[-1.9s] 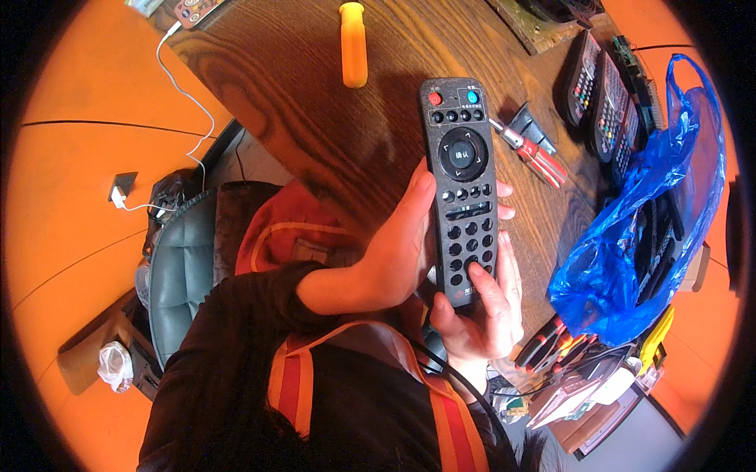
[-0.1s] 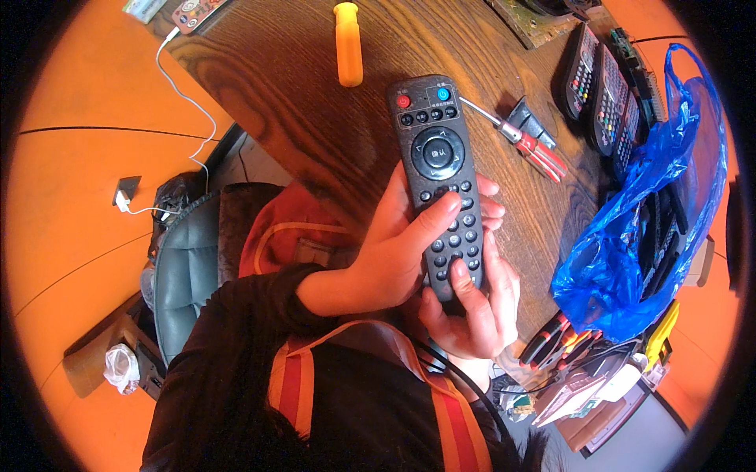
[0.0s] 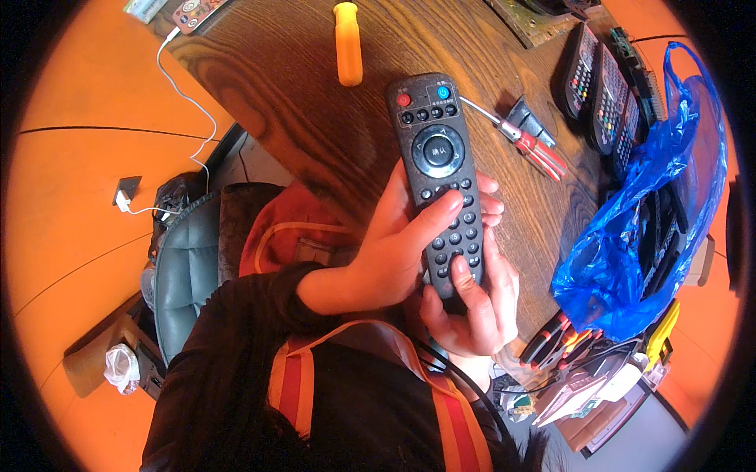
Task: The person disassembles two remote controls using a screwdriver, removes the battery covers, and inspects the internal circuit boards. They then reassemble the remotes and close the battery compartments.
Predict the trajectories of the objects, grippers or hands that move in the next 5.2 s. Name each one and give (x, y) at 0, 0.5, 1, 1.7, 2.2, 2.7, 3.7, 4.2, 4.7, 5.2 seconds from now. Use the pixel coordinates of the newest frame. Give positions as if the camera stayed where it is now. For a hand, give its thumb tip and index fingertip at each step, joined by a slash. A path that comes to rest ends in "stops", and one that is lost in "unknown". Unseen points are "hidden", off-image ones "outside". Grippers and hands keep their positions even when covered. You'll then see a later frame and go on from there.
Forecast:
black remote with round navigation pad: (443, 190) (447, 189) (440, 193) (427, 181) (436, 189) (474, 246) (455, 251) (482, 252) (489, 251) (489, 252)
left hand: (457, 199)/(457, 155) (451, 176)/(461, 134) (413, 102)/(427, 83) (380, 90)/(400, 85) (392, 96)/(427, 94) (453, 198)/(462, 135) (431, 252)/(430, 217) (425, 244)/(412, 195) (412, 232)/(399, 188) (401, 216)/(406, 180)
right hand: (430, 280)/(457, 258) (436, 277)/(458, 255) (441, 274)/(457, 253) (459, 276)/(493, 222) (480, 269)/(482, 245) (498, 277)/(502, 251) (477, 286)/(495, 260) (540, 305)/(537, 250) (552, 310)/(537, 242) (541, 301)/(547, 249)

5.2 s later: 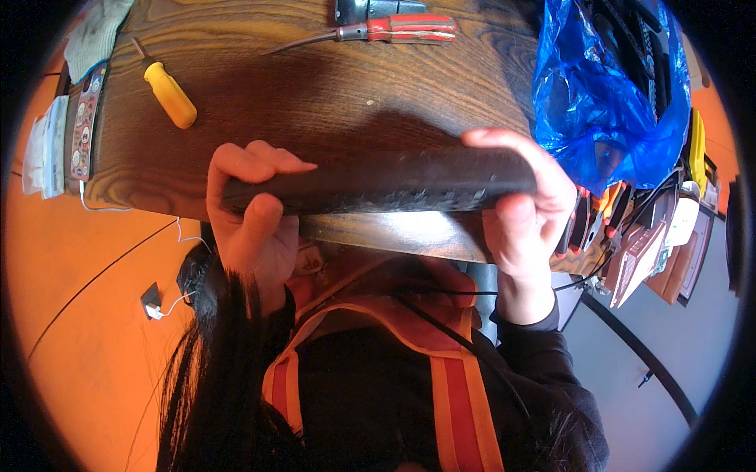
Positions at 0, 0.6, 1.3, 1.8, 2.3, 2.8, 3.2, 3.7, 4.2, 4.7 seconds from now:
black remote with round navigation pad: (380, 183) (401, 236) (389, 233) (394, 224) (391, 177) (252, 138) (256, 122) (258, 128) (260, 134) (276, 145)
black battery cover: (377, 8) (377, 8) (377, 8) (377, 8) (377, 8) (377, 8) (372, 4) (399, 95) (380, 151) (381, 184)
left hand: (262, 213)/(259, 172) (282, 252)/(303, 158) (351, 267)/(342, 222) (362, 246)/(354, 207) (297, 192)/(298, 147) (235, 148)/(247, 73) (289, 151)/(228, 76) (290, 162)/(237, 73) (319, 209)/(225, 71) (339, 241)/(302, 68)
right hand: (497, 200)/(475, 127) (484, 244)/(505, 182) (487, 247)/(491, 196) (495, 229)/(486, 183) (518, 169)/(490, 138) (415, 134)/(395, 82) (353, 17)/outside (484, 147)/(503, 82) (411, 213)/(404, 170) (422, 257)/(390, 200)

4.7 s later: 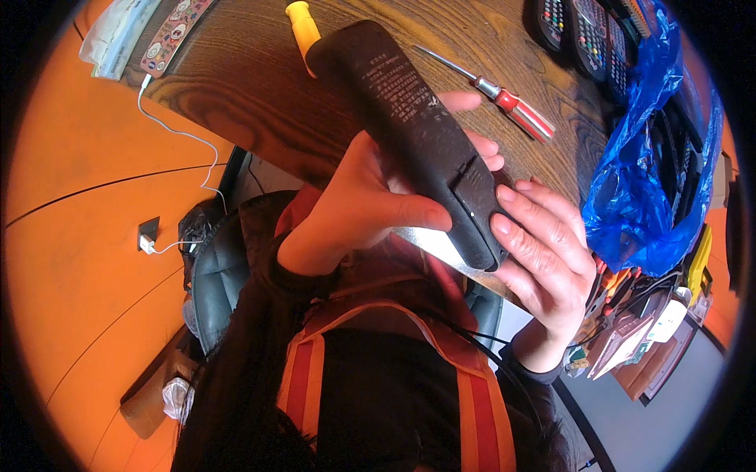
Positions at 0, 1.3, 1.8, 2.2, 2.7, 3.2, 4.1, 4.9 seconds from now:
black remote with round navigation pad: (416, 137) (395, 138) (404, 152) (392, 176) (623, 37) (607, 36) (614, 55) (614, 55)
black battery cover: (478, 206) (441, 194) (480, 215) (474, 242) (656, 122) hidden hidden hidden
left hand: (453, 238)/(458, 87) (409, 188)/(423, 109) (465, 211)/(460, 100) (458, 261)/(476, 178) (459, 226)/(426, 81) (466, 213)/(474, 151) (465, 211)/(479, 170) (528, 205)/(519, 107)
right hand: (490, 276)/(492, 221) (455, 253)/(446, 193) (490, 247)/(491, 186) (484, 275)/(486, 222) (630, 147)/(663, 122) (600, 86)/(607, 63) (662, 118)/(660, 122) (571, 328)/(595, 207)

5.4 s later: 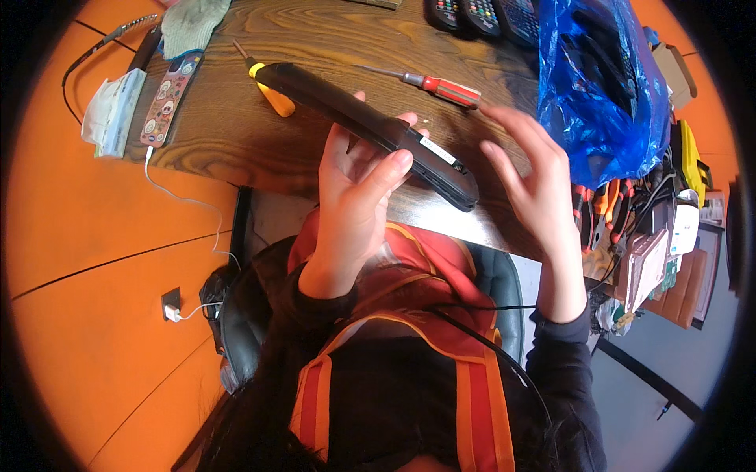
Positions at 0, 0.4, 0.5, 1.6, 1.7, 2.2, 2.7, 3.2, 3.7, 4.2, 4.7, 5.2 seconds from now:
long black remote with white sticker: (372, 126) (354, 113) (344, 102) (405, 12) (403, 10) (392, 3) (387, 5) (384, 6) (378, 1) outside (386, 6) outside
red-handled flathead screwdriver: (423, 83) (429, 75) (471, 48) (554, 60) (559, 61) (543, 67) (531, 85) (516, 76) (512, 75) (507, 87) (501, 75) (524, 79)
left hand: (398, 148)/(370, 97) (373, 127)/(348, 89) (357, 108)/(336, 77) (422, 17)/outside (420, 15)/outside (431, 30)/outside (434, 50)/outside (421, 40)/(402, 5) (421, 27)/outside (425, 36)/outside (414, 35)/(398, 4) (410, 19)/outside
right hand: (488, 147)/(491, 111) (461, 91)/(460, 72) (496, 79)/(493, 63) (625, 125)/(592, 92) (621, 127)/(596, 99) (586, 125)/(585, 108) (557, 160)/(564, 123) (535, 125)/(542, 111) (535, 127)/(547, 112) (518, 136)/(540, 128) (520, 107)/(529, 109) (541, 114)/(550, 109)

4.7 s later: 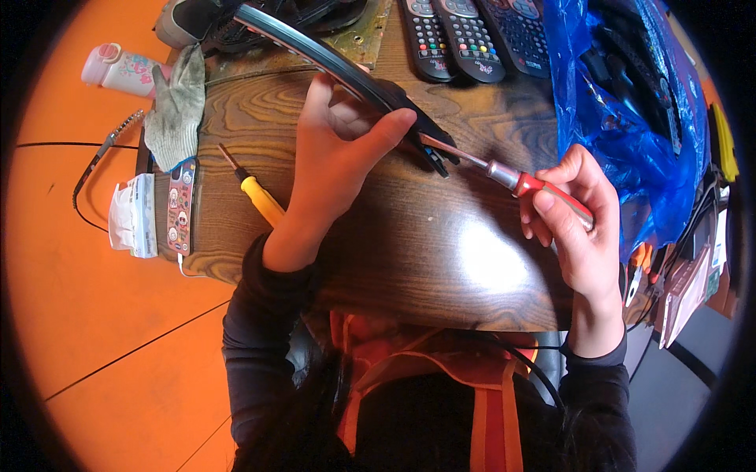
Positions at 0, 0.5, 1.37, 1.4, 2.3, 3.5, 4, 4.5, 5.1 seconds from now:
long black remote with white sticker: (354, 81) (341, 74) (385, 114) (385, 120) (331, 125) (343, 125) (332, 128) (332, 117) (332, 125)
red-handled flathead screwdriver: (503, 175) (536, 177) (494, 138) (492, 143) (498, 213) (502, 218) (503, 216) (492, 221) (486, 202)
left hand: (397, 113)/(371, 70) (386, 97)/(355, 60) (368, 81)/(412, 70) (358, 78)/(402, 72) (295, 69)/(344, 63) (352, 74)/(339, 58) (343, 73)/(334, 69) (358, 74)/(325, 59) (339, 78)/(315, 75)
right hand: (534, 195)/(546, 190) (559, 201)/(572, 186) (487, 205)/(499, 154) (494, 208)/(505, 153) (529, 258)/(523, 207) (524, 256)/(533, 216) (531, 256)/(532, 216) (521, 253)/(522, 220) (541, 198)/(503, 194)

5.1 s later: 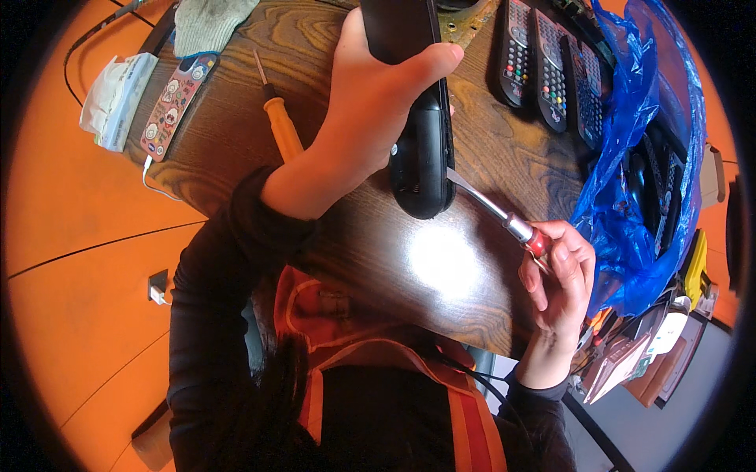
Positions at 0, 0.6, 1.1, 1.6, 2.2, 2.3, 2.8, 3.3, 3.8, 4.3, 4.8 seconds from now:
long black remote with white sticker: (416, 88) (434, 114) (457, 152) (461, 158) (462, 177) (462, 176) (455, 152) (460, 170) (463, 207) stops
red-handled flathead screwdriver: (515, 225) (593, 225) (572, 211) (579, 208) (568, 203) (570, 201) (533, 187) (514, 180) (515, 210) stops
left hand: (459, 53)/(421, 35) (476, 83)/(453, 73) (495, 167)/(486, 114) (485, 191)/(482, 114) (483, 205)/(486, 147) (490, 197)/(491, 147) (495, 144)/(482, 118) (500, 168)/(490, 132) (495, 224)/(496, 177) (501, 226)/(499, 185) (503, 227)/(502, 184)
right hand: (564, 242)/(528, 224) (623, 265)/(593, 224) (590, 254)/(581, 222) (590, 244)/(586, 221) (593, 233)/(574, 218) (597, 232)/(579, 214) (538, 227)/(546, 200) (509, 224)/(525, 190) (519, 227)/(528, 203) (508, 225)/(519, 196) (507, 228)/(518, 196)

